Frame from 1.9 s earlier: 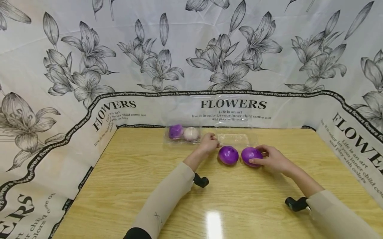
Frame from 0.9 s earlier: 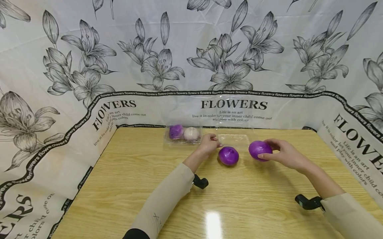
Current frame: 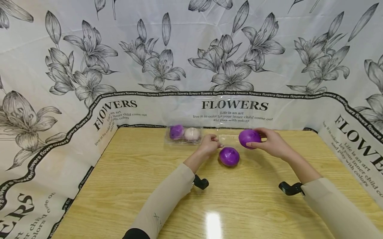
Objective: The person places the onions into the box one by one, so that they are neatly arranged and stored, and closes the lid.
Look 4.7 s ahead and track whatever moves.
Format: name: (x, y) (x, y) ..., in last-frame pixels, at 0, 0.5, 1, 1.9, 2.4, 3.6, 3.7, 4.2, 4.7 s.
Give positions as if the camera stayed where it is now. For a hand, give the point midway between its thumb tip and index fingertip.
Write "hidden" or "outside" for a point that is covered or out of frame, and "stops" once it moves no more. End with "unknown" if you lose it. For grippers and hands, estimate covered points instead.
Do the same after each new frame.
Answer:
purple onion: (250, 139) (244, 138) (238, 136) (231, 136) stops
right hand: (255, 137) (248, 136) (243, 134) (235, 135) (233, 135) (237, 134) (239, 134) (242, 135) (245, 141)

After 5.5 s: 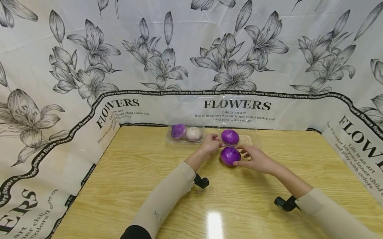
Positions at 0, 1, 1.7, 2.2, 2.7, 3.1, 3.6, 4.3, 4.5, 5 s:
purple onion: (230, 156) (229, 159) (236, 153) (240, 147) (246, 141) (248, 137) stops
right hand: (240, 155) (233, 158) (241, 151) (246, 146) (251, 141) (253, 137) (253, 136) stops

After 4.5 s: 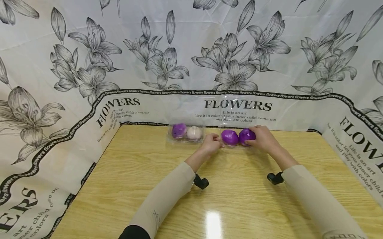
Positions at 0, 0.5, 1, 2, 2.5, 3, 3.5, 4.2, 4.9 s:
right hand: (252, 135) (252, 134) (260, 122) (264, 110) (268, 110) (268, 115) (267, 124) (264, 133) (265, 138)

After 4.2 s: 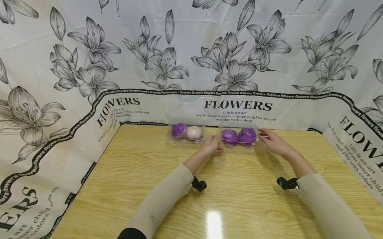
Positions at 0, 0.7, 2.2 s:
right hand: (264, 133) (265, 138) (265, 142)

